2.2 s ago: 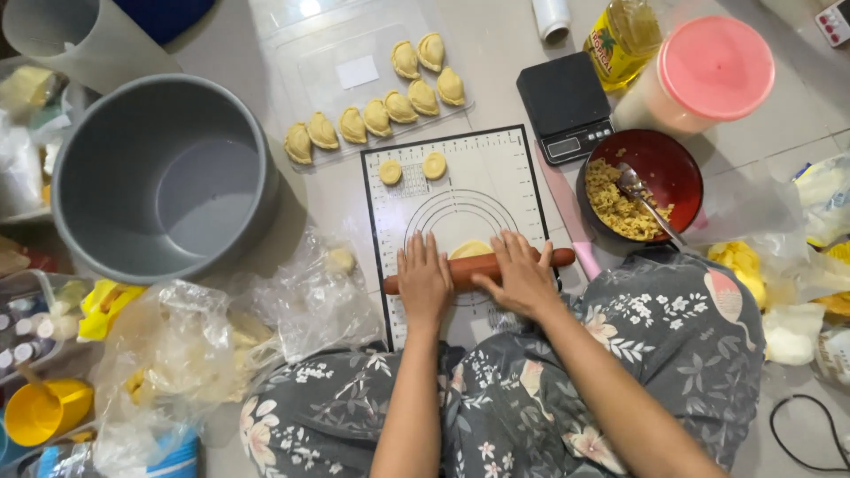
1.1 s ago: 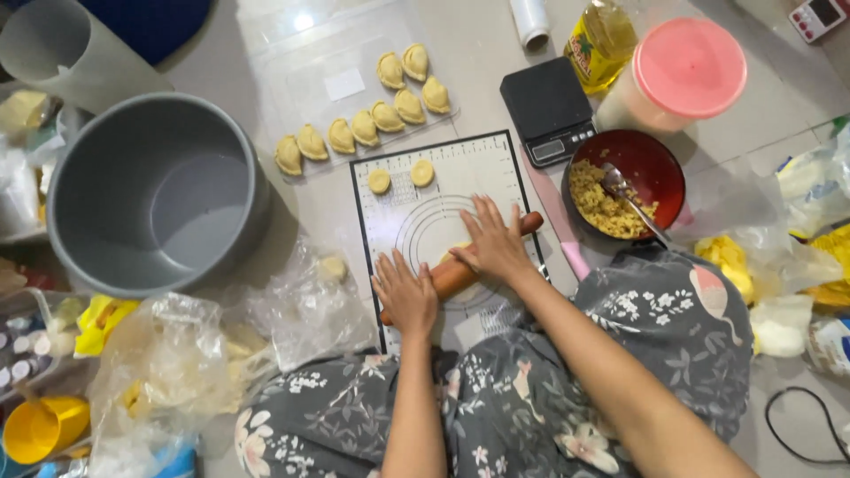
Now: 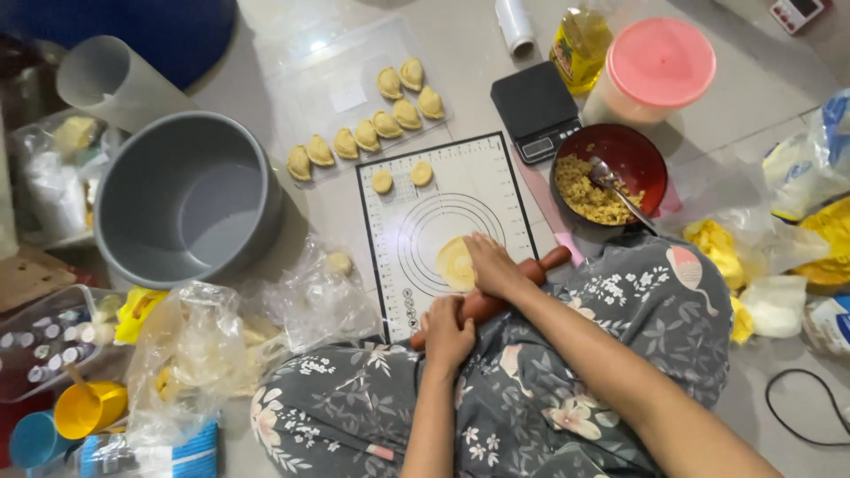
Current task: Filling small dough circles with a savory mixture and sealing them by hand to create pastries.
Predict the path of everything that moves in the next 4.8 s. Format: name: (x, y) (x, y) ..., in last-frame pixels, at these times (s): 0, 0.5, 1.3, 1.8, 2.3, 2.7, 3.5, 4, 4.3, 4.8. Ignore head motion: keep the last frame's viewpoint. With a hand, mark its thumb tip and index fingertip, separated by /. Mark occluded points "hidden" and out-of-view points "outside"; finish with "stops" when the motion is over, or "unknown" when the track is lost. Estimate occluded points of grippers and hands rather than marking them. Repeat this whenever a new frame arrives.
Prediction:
pale yellow pastry dough wrapper: (460, 263) (456, 272) (439, 287) (492, 284) (574, 270) (557, 266) (544, 240) (548, 237) (546, 256) (548, 257)
metal spoon: (622, 197) (622, 197) (622, 197) (617, 193) (643, 167) (617, 187) (650, 187) (650, 165) (637, 176) (651, 187)
left hand: (471, 321)/(463, 302) (456, 307)/(454, 305) (390, 296)/(421, 278) (441, 293)/(485, 262) (527, 260)/(566, 238) (521, 260)/(541, 243) (518, 238)/(537, 223) (523, 234)/(540, 220) (524, 254)/(539, 240) (523, 253)/(538, 240)
right hand: (477, 267)/(466, 238) (472, 260)/(475, 258) (498, 244)/(497, 214) (645, 219)/(651, 176) (678, 158)/(668, 159) (653, 169)/(640, 174) (671, 167)/(658, 177) (705, 153)/(690, 161) (665, 165)/(655, 169) (696, 171)/(680, 175)

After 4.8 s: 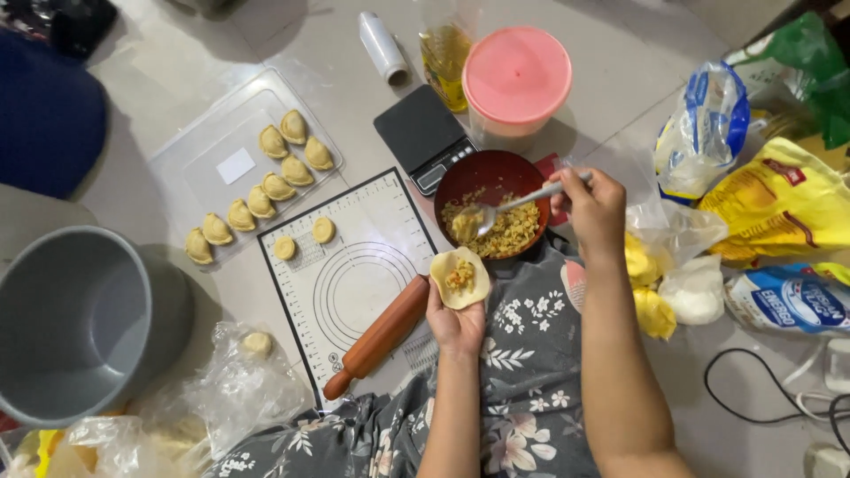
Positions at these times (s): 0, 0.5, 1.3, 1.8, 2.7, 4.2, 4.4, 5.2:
pale yellow pastry dough wrapper: (460, 278) (440, 341) (385, 426) (382, 428) (413, 427) (362, 433) (356, 436) (350, 430)
metal spoon: (521, 200) (461, 349) (403, 452) (408, 448) (472, 255) stops
left hand: (430, 280)/(446, 262) (405, 340)/(429, 315) (345, 429)/(377, 391) (341, 431)/(373, 394) (377, 416)/(407, 396) (349, 423)/(367, 403) (340, 426)/(359, 411) (335, 431)/(358, 404)
right hand: (569, 171)/(555, 178) (528, 379)/(524, 374) outside (517, 458)/(511, 475) (381, 406)/(378, 406) (379, 434)/(360, 435) (373, 444)/(357, 440) (371, 447)/(362, 438)

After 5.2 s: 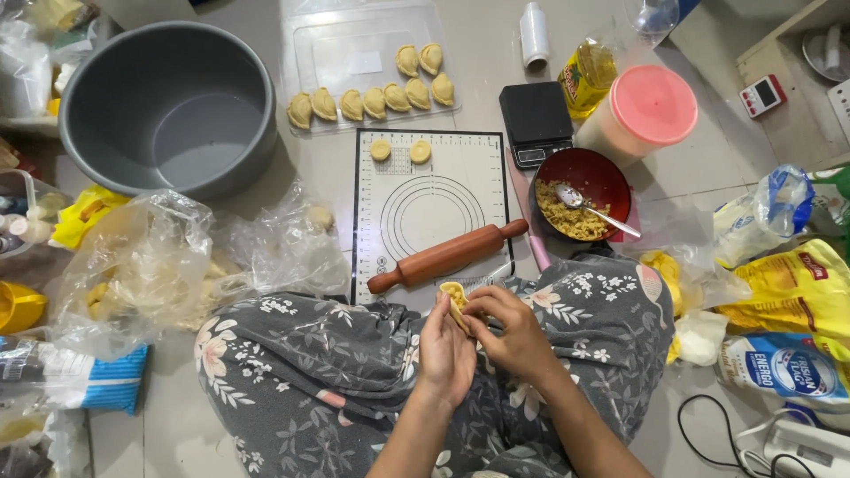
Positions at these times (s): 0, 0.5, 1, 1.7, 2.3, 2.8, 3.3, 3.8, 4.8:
pale yellow pastry dough wrapper: (456, 304) (470, 300) (480, 307) (484, 314) (488, 320) (491, 328) (491, 333) (478, 308) (477, 303)
left hand: (443, 299)/(467, 287) (451, 300)/(459, 282) (485, 317)/(476, 292) (489, 312)/(477, 291) (488, 313)/(487, 300) (491, 320)/(491, 307) (494, 323)/(493, 311) (447, 292)/(471, 289) (482, 314)/(464, 274)
right hand: (471, 324)/(466, 314) (483, 309)/(480, 299) (495, 313)/(497, 302) (492, 306)/(493, 298) (492, 306)/(493, 298) (488, 309)/(490, 302) (478, 300)/(476, 296) (490, 303)/(485, 295) (485, 300)/(485, 288)

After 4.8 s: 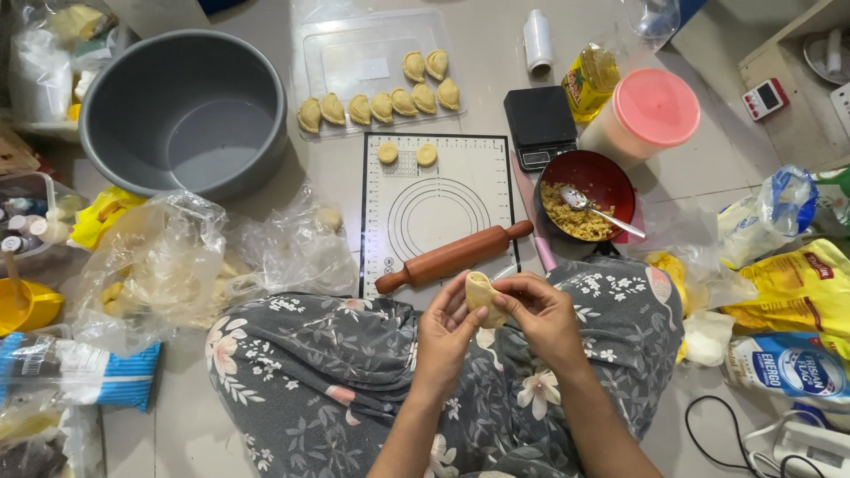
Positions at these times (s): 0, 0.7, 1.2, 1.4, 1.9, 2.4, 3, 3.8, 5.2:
pale yellow pastry dough wrapper: (483, 300) (448, 287) (430, 282) (398, 278) (416, 277) (456, 280) (481, 295) (482, 294) (488, 302)
left hand: (489, 311)/(470, 272) (455, 298)/(446, 274) (440, 294)/(422, 266) (410, 288)/(389, 263) (426, 289)/(406, 263) (466, 298)/(458, 266) (494, 318)/(485, 280) (496, 314)/(483, 277) (486, 307)/(488, 285)
right hand: (491, 297)/(491, 285) (439, 288)/(457, 286) (441, 294)/(439, 292) (463, 274)/(454, 267) (442, 289)/(440, 287) (499, 258)/(501, 248) (500, 305)/(500, 289) (496, 302)/(492, 285) (497, 293)/(491, 287)

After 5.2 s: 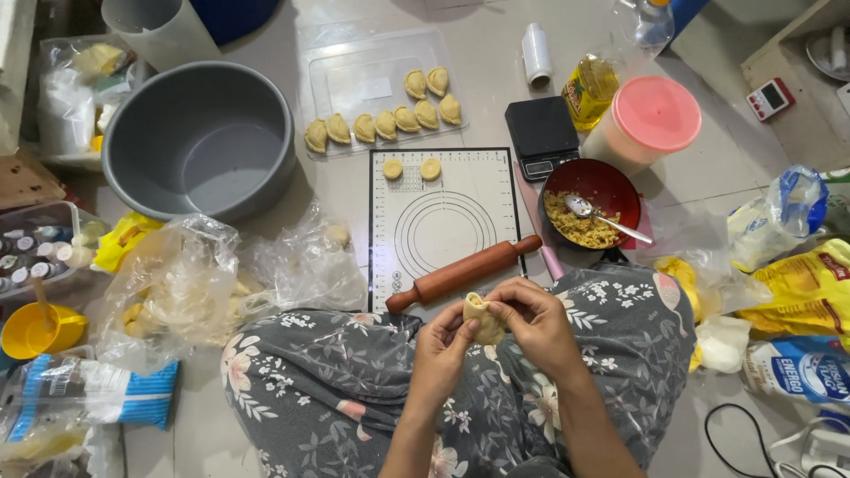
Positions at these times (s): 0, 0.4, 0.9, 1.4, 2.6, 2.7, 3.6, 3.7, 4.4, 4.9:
pale yellow pastry dough wrapper: (482, 319) (486, 326) (486, 327) (483, 333) (458, 316) (458, 316) (457, 312) (457, 311) (468, 320) (465, 328)
left hand: (480, 324)/(482, 303) (484, 328)/(488, 305) (482, 332)/(484, 306) (478, 335)/(485, 316) (468, 319)/(456, 300) (464, 317)/(454, 301) (456, 303)/(455, 296) (458, 306)/(454, 297) (460, 313)/(465, 303) (430, 297)/(462, 306)
right hand: (490, 310)/(484, 304) (483, 325)/(476, 310) (489, 318)/(488, 290) (480, 319)/(474, 311) (466, 315)/(463, 306) (466, 314)/(464, 306) (460, 301)/(458, 298) (461, 301)/(458, 297) (454, 292)/(452, 295) (452, 299)/(449, 297)

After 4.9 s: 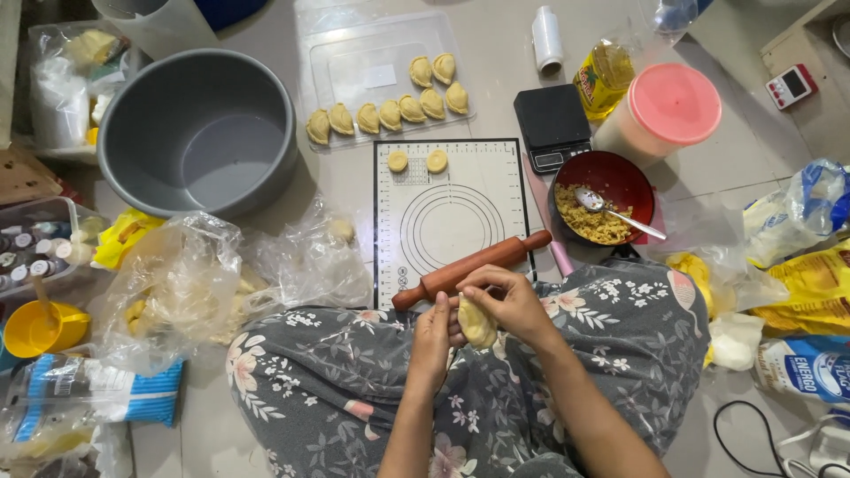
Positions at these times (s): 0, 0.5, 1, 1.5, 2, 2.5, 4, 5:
pale yellow pastry dough wrapper: (475, 321) (471, 320) (471, 318) (470, 314) (468, 312) (463, 307) (459, 309) (456, 303)
left hand: (440, 290)/(472, 298) (455, 300)/(471, 301) (451, 299)/(468, 298) (444, 297)/(460, 291) (440, 298)/(457, 289) (435, 297)/(450, 287) (471, 307)/(456, 291) (471, 303)/(449, 288)

